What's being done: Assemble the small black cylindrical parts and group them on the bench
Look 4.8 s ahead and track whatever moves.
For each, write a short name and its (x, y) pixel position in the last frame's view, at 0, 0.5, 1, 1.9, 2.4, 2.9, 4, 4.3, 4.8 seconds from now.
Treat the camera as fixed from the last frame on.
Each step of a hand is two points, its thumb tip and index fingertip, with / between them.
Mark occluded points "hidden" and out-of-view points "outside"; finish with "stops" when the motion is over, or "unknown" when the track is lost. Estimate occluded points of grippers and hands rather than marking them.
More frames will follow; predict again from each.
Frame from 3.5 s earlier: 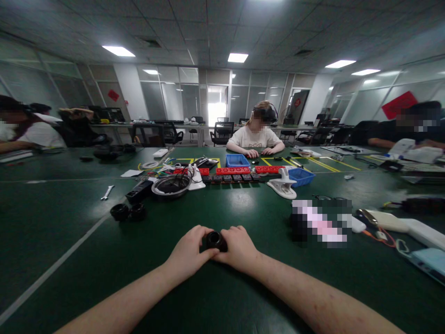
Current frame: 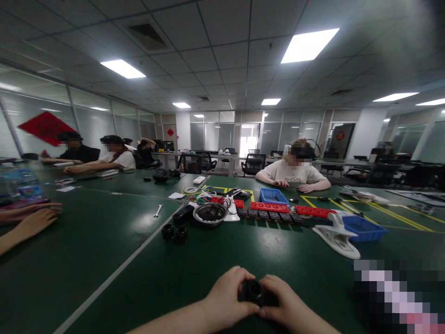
left hand: (257, 316)/(254, 286) (254, 311)/(257, 285) (256, 311)/(252, 282) (255, 304)/(260, 287) (257, 302)/(256, 287) (257, 307)/(263, 288) (257, 305)/(256, 289) (260, 310)/(264, 292) (258, 307)/(260, 290)
right hand: (260, 315)/(259, 300) (261, 316)/(253, 293) (256, 316)/(257, 294) (264, 317)/(255, 282) (256, 318)/(260, 295) (264, 325)/(257, 297) (251, 319)/(259, 292) (262, 325)/(262, 302) (257, 329)/(257, 292)

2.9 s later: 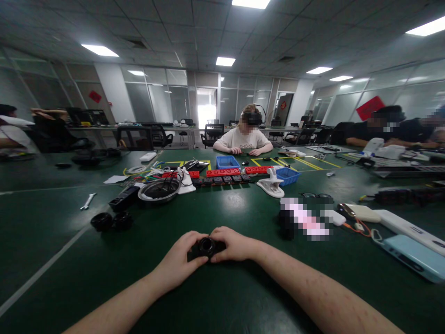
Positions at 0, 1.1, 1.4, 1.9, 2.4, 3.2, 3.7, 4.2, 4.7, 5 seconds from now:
left hand: (205, 256)/(211, 240) (206, 254)/(206, 243) (207, 258)/(212, 243) (206, 256)/(209, 242) (206, 257)/(205, 245) (206, 254)/(205, 244) (207, 256)/(205, 246) (204, 254)/(208, 237) (204, 253)/(200, 228) (200, 254)/(203, 236)
right hand: (212, 266)/(208, 248) (201, 267)/(210, 244) (211, 267)/(212, 250) (206, 272)/(207, 245) (201, 264)/(214, 247) (203, 264)/(209, 241) (204, 265)/(213, 246) (213, 259)/(207, 246) (205, 262)/(204, 233) (208, 256)/(207, 246)

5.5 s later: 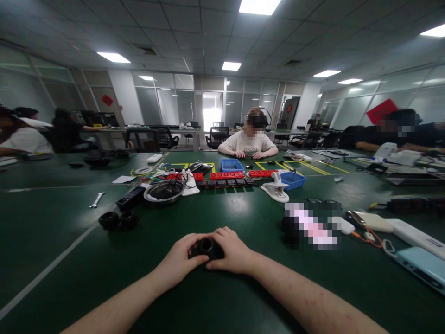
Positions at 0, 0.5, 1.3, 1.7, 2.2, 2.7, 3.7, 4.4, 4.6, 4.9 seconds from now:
black cylindrical threaded part: (207, 245) (206, 246) (207, 246) (206, 244) (205, 246) (192, 244) (97, 239) stops
black ring nut: (207, 249) (206, 249) (207, 250) (205, 248) (205, 248) (218, 230) (210, 245) (124, 260) (78, 218) (70, 228)
left hand: (206, 256)/(210, 239) (206, 255)/(209, 239) (206, 257)/(211, 239) (207, 255)/(207, 240) (208, 259)/(205, 248) (197, 255)/(194, 242) (164, 251)/(164, 230) (130, 268)/(138, 251) (93, 220)/(89, 204) (86, 228)/(82, 216)
right hand: (207, 271)/(207, 242) (205, 273)/(211, 245) (214, 268)/(210, 249) (202, 265)/(216, 249) (201, 261)/(205, 240) (217, 235)/(217, 225) (209, 258)/(211, 232) (214, 243)/(213, 226) (214, 242)/(213, 231) (213, 241)/(212, 233)

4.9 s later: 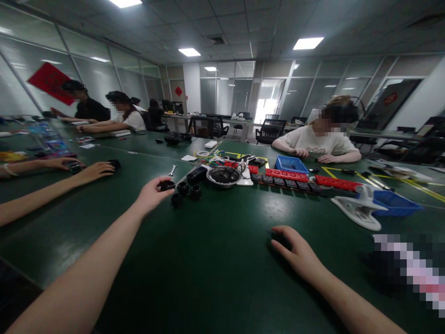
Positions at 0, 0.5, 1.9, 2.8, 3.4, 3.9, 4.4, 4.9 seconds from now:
black ring nut: (165, 186) (175, 194) stops
black cylindrical part with ring nut: hidden hidden (268, 241) (261, 237) (258, 232) (259, 234) (264, 240) (266, 242)
left hand: (174, 190)/(171, 180) (180, 199)/(175, 185) (237, 251)/(239, 221) (267, 250)/(262, 232) (265, 241)/(261, 227) (263, 238)/(262, 226) (265, 248)/(270, 235) (268, 253)/(272, 239)
right hand: (274, 240)/(271, 231) (274, 242)/(271, 234) (268, 257)/(259, 215) (254, 251)/(263, 237) (253, 245)/(266, 234) (253, 246)/(267, 241) (264, 257)/(267, 245) (273, 260)/(265, 244)

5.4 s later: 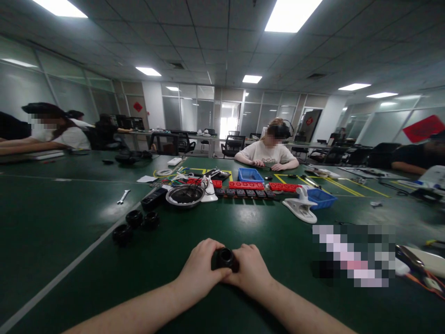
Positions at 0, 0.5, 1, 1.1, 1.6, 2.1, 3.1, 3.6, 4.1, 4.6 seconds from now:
left hand: (226, 272)/(224, 253) (225, 273)/(233, 251) (229, 279)/(228, 257) (228, 276)/(225, 255) (226, 279)/(231, 257) (225, 272)/(235, 254) (227, 272)/(230, 258) (227, 277)/(232, 254) (229, 276)/(233, 259) (228, 279)/(232, 257)
right hand: (219, 278)/(234, 268) (235, 280)/(224, 252) (226, 287)/(233, 266) (221, 284)/(233, 264) (230, 288)/(231, 265) (237, 282)/(231, 268) (228, 285)/(232, 265) (234, 290)/(227, 265) (223, 290)/(230, 266) (234, 286)/(228, 268)

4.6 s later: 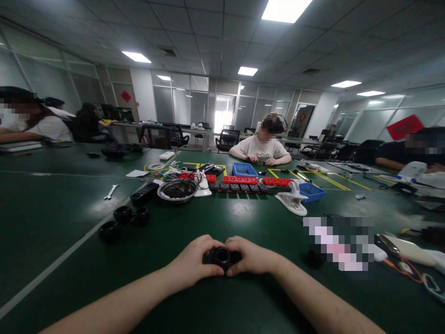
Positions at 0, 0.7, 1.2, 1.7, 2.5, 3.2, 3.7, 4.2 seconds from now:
left hand: (221, 272)/(226, 251) (221, 265)/(226, 243) (219, 261)/(223, 244) (219, 260)/(219, 244) (220, 260)/(221, 244) (221, 261)/(224, 245) (220, 261)/(218, 247) (222, 262)/(226, 244)
right hand: (227, 278)/(222, 261) (226, 272)/(222, 258) (220, 274)/(218, 249) (214, 269)/(228, 258) (213, 272)/(224, 250) (220, 276)/(220, 248) (215, 273)/(228, 253) (227, 270)/(226, 257)

